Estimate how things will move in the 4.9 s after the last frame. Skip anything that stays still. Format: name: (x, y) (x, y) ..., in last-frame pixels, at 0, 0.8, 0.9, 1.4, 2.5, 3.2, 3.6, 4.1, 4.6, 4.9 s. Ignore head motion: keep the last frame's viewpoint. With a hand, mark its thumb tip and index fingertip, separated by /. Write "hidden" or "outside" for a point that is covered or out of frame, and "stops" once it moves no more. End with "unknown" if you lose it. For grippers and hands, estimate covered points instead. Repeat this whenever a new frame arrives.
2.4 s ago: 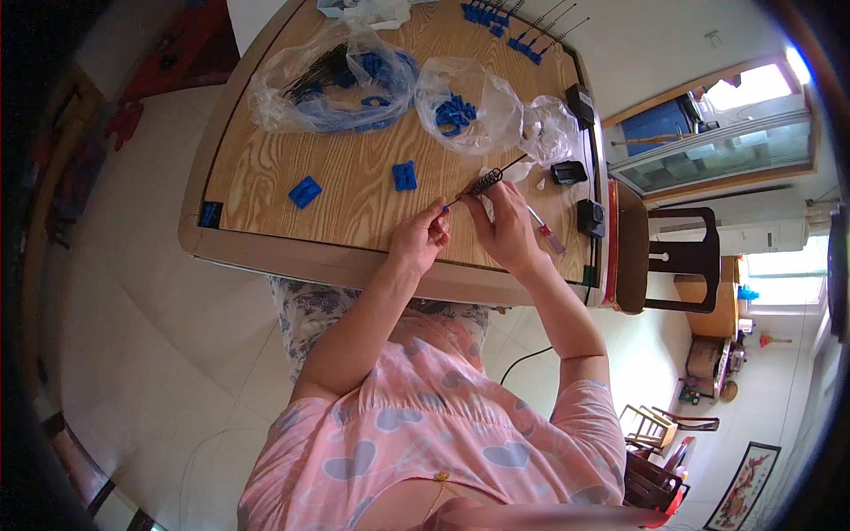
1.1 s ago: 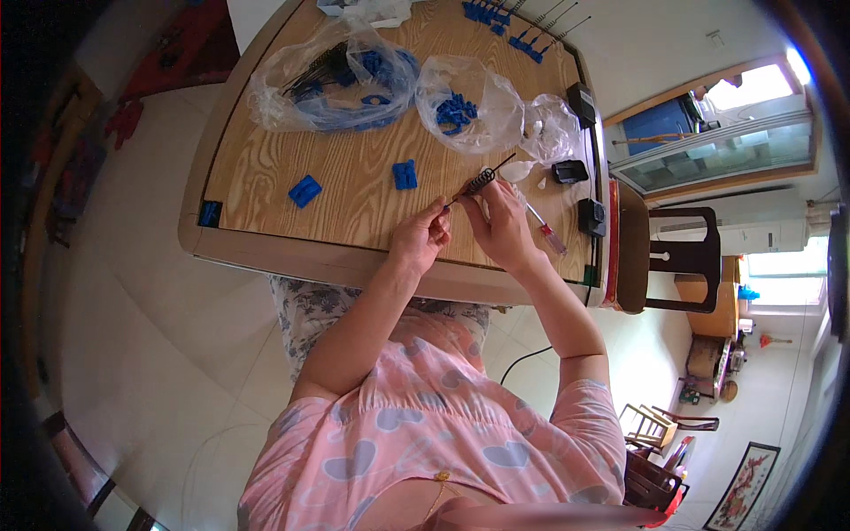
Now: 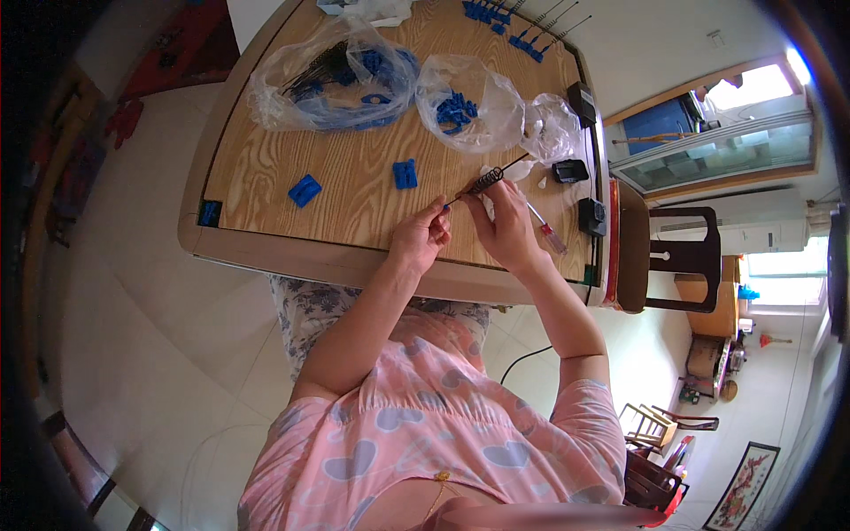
left hand: (439, 198)/(442, 209) (438, 197)/(441, 210) (439, 197)/(441, 210) (440, 198)/(441, 210) (439, 197)/(440, 210) (427, 193)/(446, 208) (426, 193)/(446, 208) (433, 208)/(441, 217) (476, 202)/(474, 181) (476, 198)/(472, 184)

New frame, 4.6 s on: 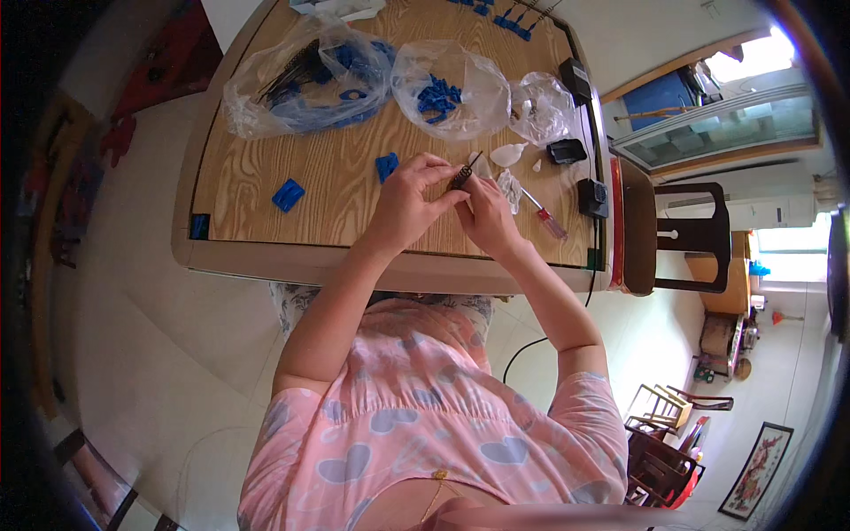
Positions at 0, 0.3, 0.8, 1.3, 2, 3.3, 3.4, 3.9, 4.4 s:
black coiled wire antenna with blue tip: (461, 177) (460, 178) (453, 176) (452, 177) (449, 173) (452, 171) (453, 172) (442, 171) (444, 171)
crumpled white tissue: (506, 187) (506, 187) (506, 187) (484, 205) (473, 215) (484, 224) (484, 223) (472, 212) (472, 210)
left hand: (461, 194)/(458, 172) (462, 189)/(456, 174) (454, 187)/(450, 175) (455, 188)/(449, 181) (452, 184)/(445, 179) (455, 181)/(448, 175) (456, 182)/(450, 176) (446, 182)/(439, 173) (448, 182)/(440, 174)
right hand: (455, 197)/(459, 184) (453, 199)/(457, 183) (505, 180)/(507, 170) (468, 215)/(475, 196) (462, 227)/(460, 210) (469, 228)/(469, 216) (466, 227)/(469, 216) (450, 214)/(457, 207) (452, 212)/(458, 205)

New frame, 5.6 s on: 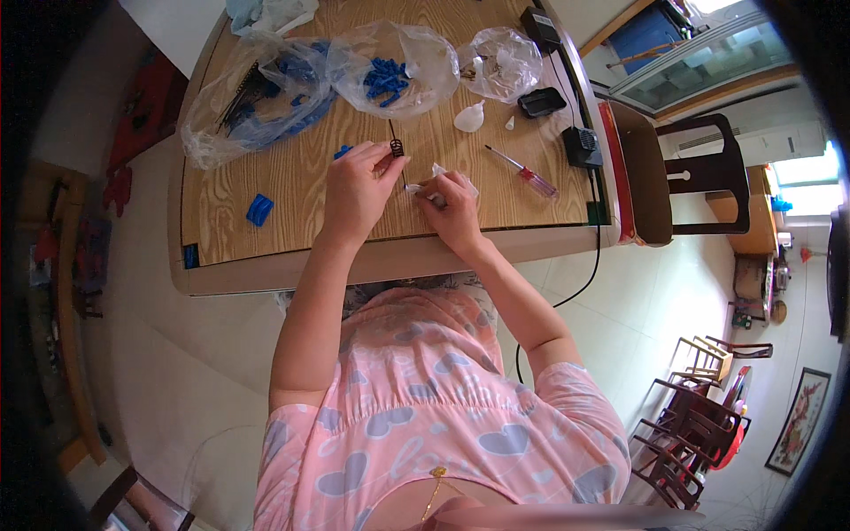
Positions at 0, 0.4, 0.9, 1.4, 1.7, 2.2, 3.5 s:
black coiled wire antenna with blue tip: (397, 150) (398, 149) (399, 160) (412, 161) (416, 158) stops
left hand: (404, 160)/(395, 153) (404, 160)/(395, 154) (401, 169)/(399, 162) (411, 172)/(410, 158) (414, 171)/(412, 157) stops
right hand: (421, 198)/(429, 193) (430, 199)/(433, 190) (431, 198)/(435, 188) (426, 183)/(427, 173) (421, 179)/(420, 165) (421, 178)/(415, 165) (414, 177)/(398, 152)

